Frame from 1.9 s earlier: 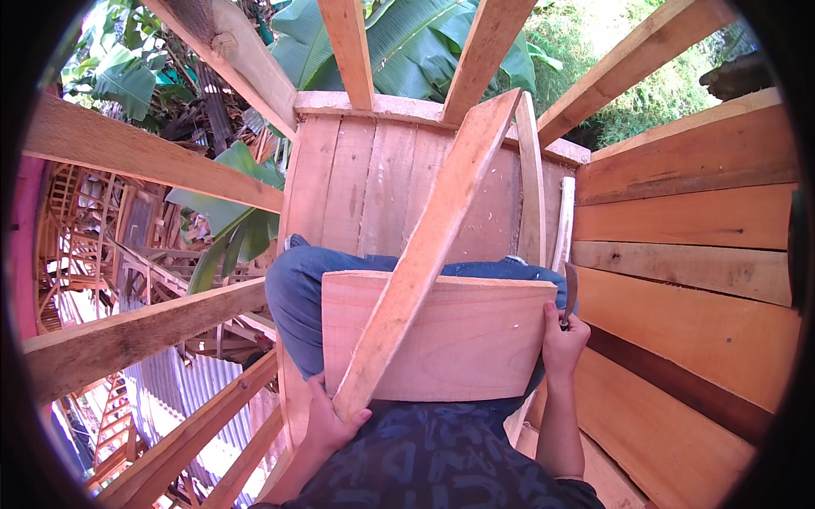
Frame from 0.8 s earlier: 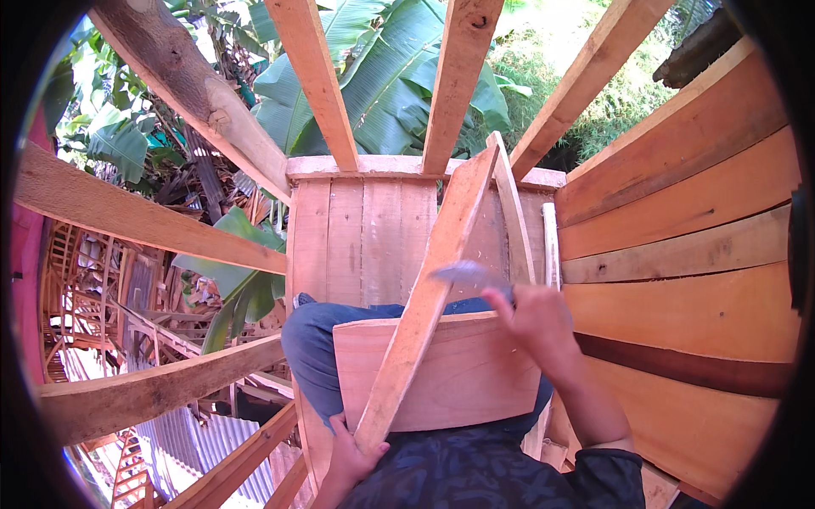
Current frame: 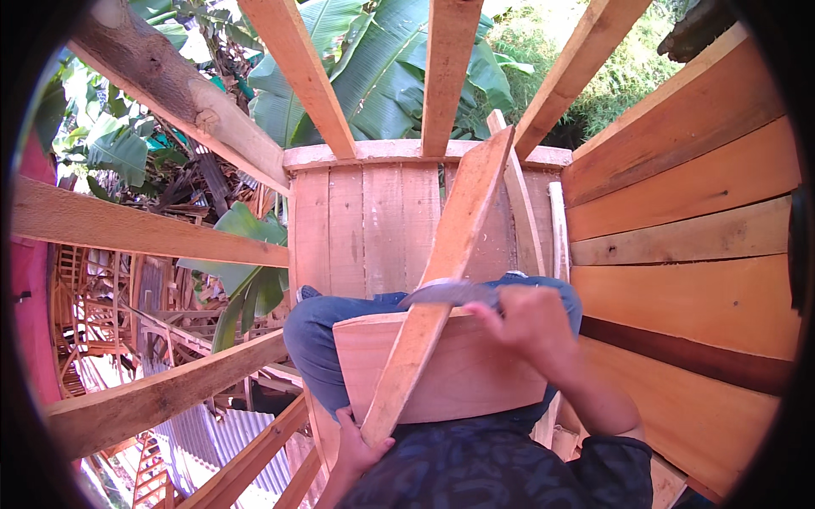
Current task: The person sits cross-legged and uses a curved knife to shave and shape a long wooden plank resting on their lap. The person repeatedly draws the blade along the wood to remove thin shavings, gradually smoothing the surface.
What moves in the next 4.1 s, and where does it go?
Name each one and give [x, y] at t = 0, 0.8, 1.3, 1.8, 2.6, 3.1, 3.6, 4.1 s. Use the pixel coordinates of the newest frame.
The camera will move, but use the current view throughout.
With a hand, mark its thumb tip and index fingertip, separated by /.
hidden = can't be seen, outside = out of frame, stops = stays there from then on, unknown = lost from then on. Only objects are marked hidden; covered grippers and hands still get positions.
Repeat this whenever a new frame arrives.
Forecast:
long wooden plank: [441, 277] [429, 274] [438, 287] [423, 277] [425, 281] [431, 281] stops
curved knife: [469, 294] [461, 313] [539, 251] [492, 215] [469, 264] [485, 224] [489, 237] [485, 254]
right hand: [468, 313]/[510, 315] [458, 328]/[502, 322] [541, 264]/[565, 282] [491, 229]/[534, 234] [482, 259]/[516, 261] [493, 237]/[526, 249] [489, 251]/[524, 262] [498, 252]/[531, 264]

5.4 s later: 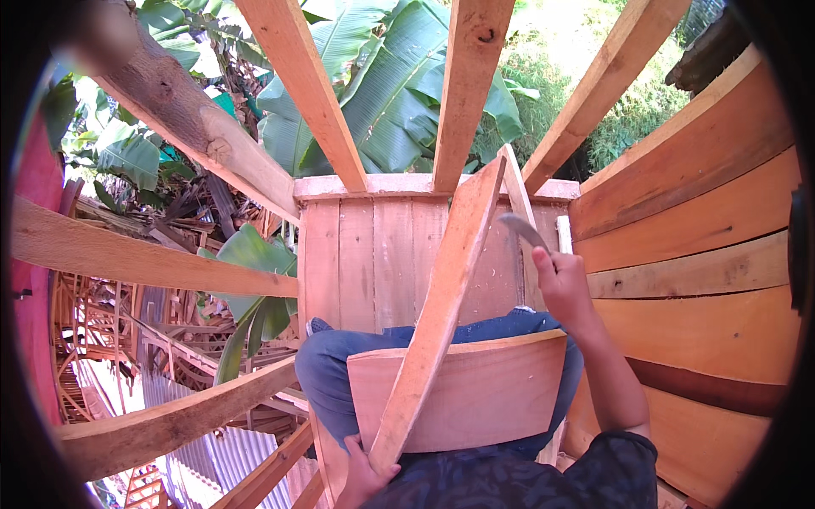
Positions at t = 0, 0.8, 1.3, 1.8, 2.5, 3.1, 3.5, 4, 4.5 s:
long wooden plank: [441, 309] [436, 310] [456, 319] [452, 317] [453, 317] [456, 316] [456, 317] [459, 316] [463, 323]
curved knife: [532, 237] [529, 201] [563, 243] [497, 289] [544, 216] [475, 323] [494, 292] [536, 240] [514, 336]
right hand: [529, 255]/[543, 279] [526, 230]/[545, 255] [556, 257]/[544, 303] [498, 306]/[539, 308] [535, 251]/[554, 268] [479, 330]/[515, 328] [492, 310]/[526, 310] [544, 256]/[554, 295] [512, 343]/[533, 350]

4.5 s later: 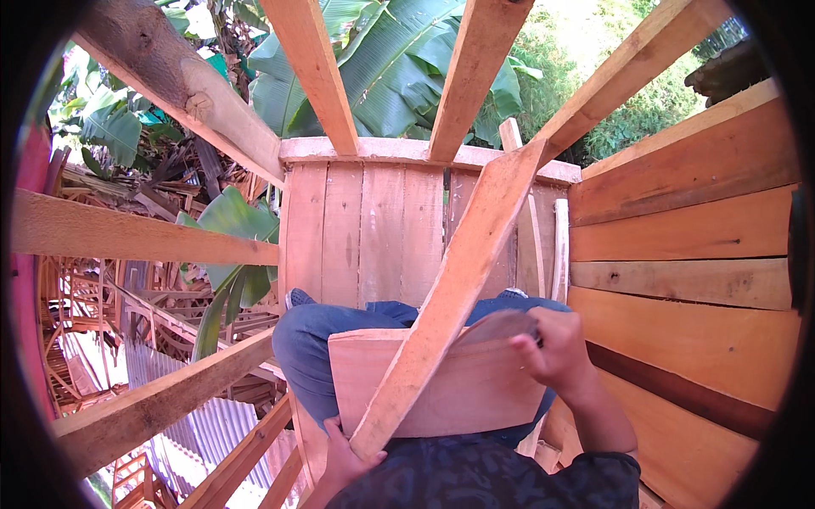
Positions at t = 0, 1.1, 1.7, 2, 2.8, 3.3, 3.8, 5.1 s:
long wooden plank: [452, 302] [415, 268] [402, 272] [400, 276] [433, 283] [438, 290] [443, 288] [464, 302]
curved knife: [512, 324] [422, 387] [488, 310] [426, 346] [419, 389] [430, 391] [462, 347] [484, 339]
left hand: [388, 452]/[343, 417] [368, 453]/[342, 418] [367, 449]/[343, 416] [372, 449]/[346, 415] [382, 450]/[347, 415] [385, 449]/[347, 413] [386, 448]/[346, 414] [395, 446]/[345, 413]
right hand: [511, 333]/[530, 340] [434, 386]/[473, 379] [489, 332]/[518, 341] [418, 379]/[460, 374] [427, 398]/[469, 394] [431, 401]/[471, 398] [454, 368]/[493, 372] [478, 360]/[518, 360]

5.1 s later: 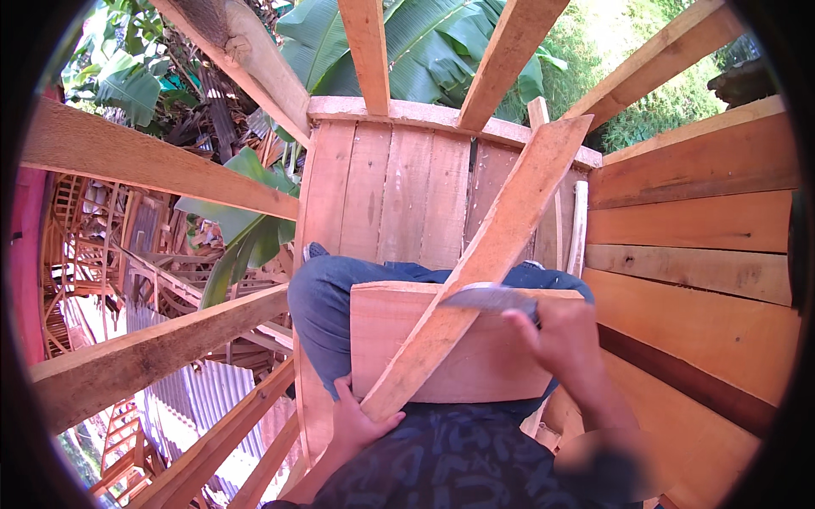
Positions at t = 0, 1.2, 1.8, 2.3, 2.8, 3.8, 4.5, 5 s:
long wooden plank: [483, 267] [482, 271] [481, 269] [455, 255] [452, 254] [445, 250] [463, 263] [462, 271]
curved knife: [507, 299] [530, 307] [628, 239] [493, 300] [517, 312] [478, 312] [588, 256] [464, 320]
right hand: [501, 320]/[538, 325] [527, 320]/[557, 334] [615, 257]/[614, 286] [490, 310]/[530, 307] [526, 325]/[548, 339] [478, 320]/[519, 321] [571, 270]/[573, 295] [471, 339]/[496, 343]

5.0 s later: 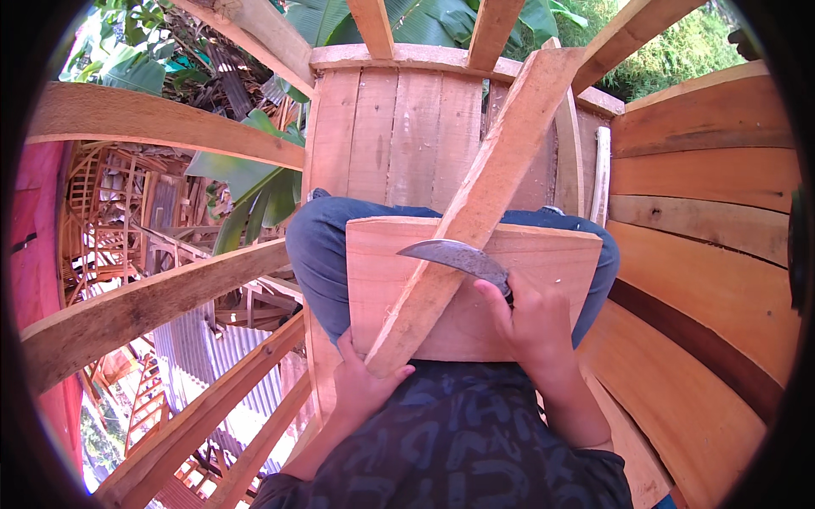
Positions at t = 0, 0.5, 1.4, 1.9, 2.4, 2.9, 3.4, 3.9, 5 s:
long wooden plank: [476, 213] [484, 218] [491, 220] [486, 221] [488, 218] [488, 220] [479, 221] [480, 223] [486, 216]
curved knife: [475, 261] [558, 176] [468, 266] [486, 251] [478, 270] [599, 197] [626, 162] [475, 275] [501, 259]
right hand: [482, 282]/[510, 290] [553, 212]/[576, 241] [478, 280]/[517, 298] [494, 268]/[533, 283] [492, 287]/[528, 303] [592, 235]/[611, 270] [616, 193]/[629, 228] [475, 292]/[520, 302] [496, 282]/[524, 302]

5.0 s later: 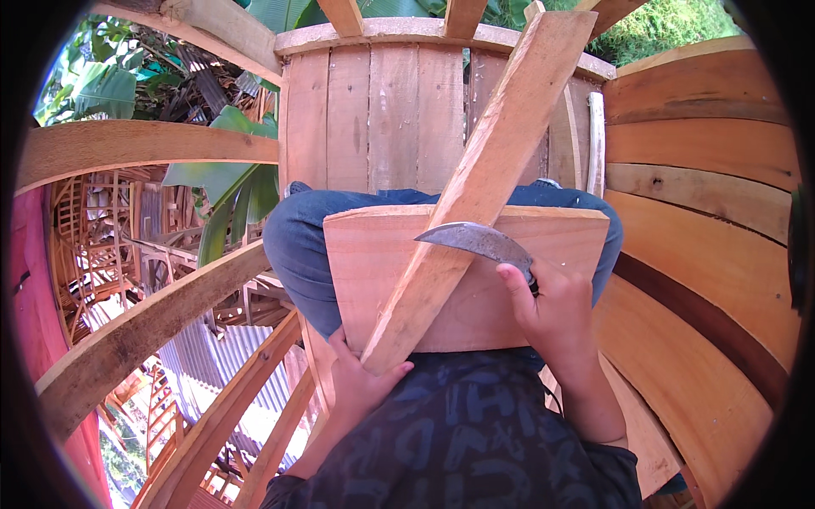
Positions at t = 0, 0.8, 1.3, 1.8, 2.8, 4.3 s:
long wooden plank: [476, 195] [487, 204] [494, 208] [486, 205] [493, 200] [490, 195]
curved knife: [497, 244] [534, 173] [512, 201] [515, 189] [675, 141] [651, 135]
right hand: [494, 271]/[525, 288] [556, 200]/[582, 227] [536, 207]/[570, 235] [530, 211]/[572, 237] [677, 162]/[684, 211] [648, 159]/[661, 205]

